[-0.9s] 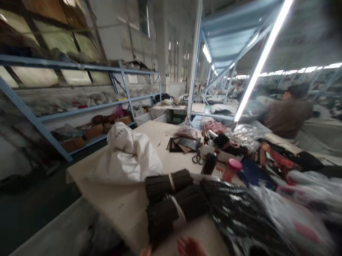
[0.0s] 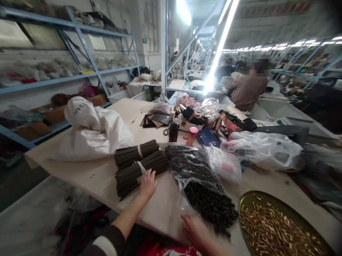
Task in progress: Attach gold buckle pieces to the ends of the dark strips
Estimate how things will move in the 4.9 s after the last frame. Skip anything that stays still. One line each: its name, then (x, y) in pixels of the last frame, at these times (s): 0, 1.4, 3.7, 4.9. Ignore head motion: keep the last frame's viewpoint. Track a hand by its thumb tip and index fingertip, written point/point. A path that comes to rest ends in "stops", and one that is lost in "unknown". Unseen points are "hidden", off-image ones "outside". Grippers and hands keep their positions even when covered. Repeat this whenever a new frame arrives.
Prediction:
white cloth tie: (141, 171) (141, 171) (157, 168) (162, 191)
left hand: (155, 180)/(155, 171) (180, 228)/(176, 215) (180, 194)/(177, 187) (181, 208)/(180, 204)
right hand: (185, 232)/(178, 219) outside/(200, 254) outside/(207, 246) outside/(206, 246)

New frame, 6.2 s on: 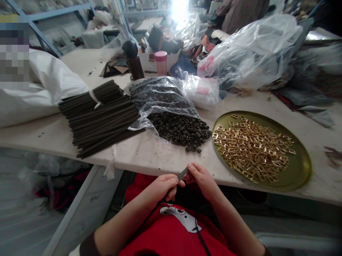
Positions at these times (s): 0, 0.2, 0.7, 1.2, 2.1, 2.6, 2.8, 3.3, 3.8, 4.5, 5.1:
dark strip: (180, 176) (180, 178) (181, 182) (179, 180) (177, 179) (179, 172) (178, 172) (177, 173) (172, 183) (185, 185) (181, 183)
left hand: (179, 179)/(183, 187) (179, 181)/(184, 188) (183, 184)/(186, 183) (179, 182)/(179, 183) (177, 182)/(181, 181) (139, 181)/(138, 186) (134, 178)/(133, 184) (132, 177)/(134, 183) (145, 183)/(141, 192) (182, 189)/(185, 192) (175, 186)/(175, 191)
right hand: (188, 165)/(188, 174) (188, 167)/(188, 178) (184, 171)/(184, 179) (185, 170)/(186, 178) (185, 174)/(184, 172) (220, 166)/(221, 162) (218, 171)/(219, 167) (217, 173)/(218, 169) (211, 171)/(209, 167) (193, 176)/(191, 187) (197, 174)/(198, 180)

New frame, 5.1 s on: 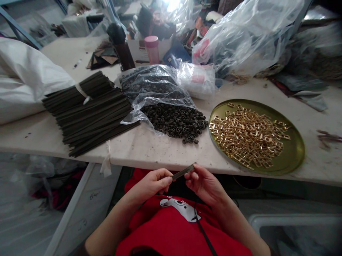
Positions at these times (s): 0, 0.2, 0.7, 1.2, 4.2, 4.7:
dark strip: (178, 175) (175, 170) (116, 168) (175, 177) (149, 165) (160, 171)
left hand: (172, 178)/(173, 183) (143, 182)/(143, 186) (125, 156)/(125, 154) (173, 181)/(173, 184) (144, 178)/(145, 176) (154, 176)/(156, 180)
right hand: (195, 165)/(196, 171) (213, 157)/(215, 162) (174, 184)/(172, 182) (181, 169)/(183, 179) unknown

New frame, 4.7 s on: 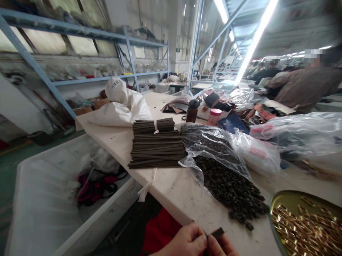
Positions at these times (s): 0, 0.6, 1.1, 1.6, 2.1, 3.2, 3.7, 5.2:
dark strip: (215, 235) (227, 242) (228, 234) (230, 232) (236, 234) (231, 239) (232, 241) (241, 251)
small dark loop: hidden hidden hidden (259, 233) (251, 228) (239, 238) (244, 240) hidden
left hand: (212, 237)/(204, 243) (226, 249)/outside (226, 242)/(224, 250) (232, 239)/(227, 241) (236, 239)/(233, 246) (228, 241)/(226, 253) (230, 247)/(228, 236) (243, 252)/outside

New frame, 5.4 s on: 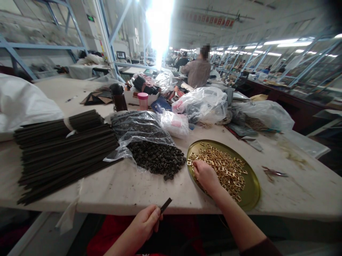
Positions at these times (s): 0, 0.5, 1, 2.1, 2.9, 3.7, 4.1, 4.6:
dark strip: (164, 207) (155, 189) (153, 191) (153, 195) (155, 201) (154, 200) (156, 202) (155, 209)
gold buckle: (190, 163) (160, 195) (156, 203) (155, 209) (156, 209) (156, 208) (163, 200) (160, 201)
left hand: (163, 207)/(162, 220) (155, 195)/(156, 202) (155, 199)/(154, 206) (156, 203)/(153, 211) (156, 209)/(156, 215) (156, 208)/(154, 215) (154, 209)/(156, 219) (154, 213)/(156, 224)
right hand: (196, 168)/(193, 167) (161, 196)/(160, 194) (156, 204)/(157, 204) (157, 212)/(156, 210) (158, 209)/(158, 211) (158, 207)/(158, 208) (165, 197)/(165, 196) (162, 201)/(162, 196)

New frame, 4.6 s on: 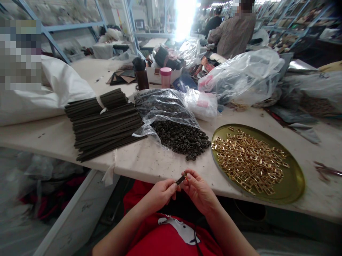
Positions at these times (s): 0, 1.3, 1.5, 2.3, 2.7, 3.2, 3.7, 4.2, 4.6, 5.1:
gold buckle: (184, 176) (188, 176) (188, 176) (178, 183) (178, 185) stops
left hand: (178, 185)/(179, 194) (177, 188)/(175, 192) (175, 188)/(174, 192) (178, 185)/(177, 190) (178, 186)/(176, 190) (177, 186)/(179, 191) (183, 190)/(181, 189) (182, 187)/(179, 191) stops
right hand: (187, 176)/(186, 171) (190, 174)/(190, 170) (190, 175)/(189, 171) (180, 183)/(178, 179) (180, 185)/(178, 180) (180, 185)/(179, 182) (182, 184)/(182, 181) (186, 181)/(184, 184) (185, 183)/(182, 186) (182, 187)/(181, 187)

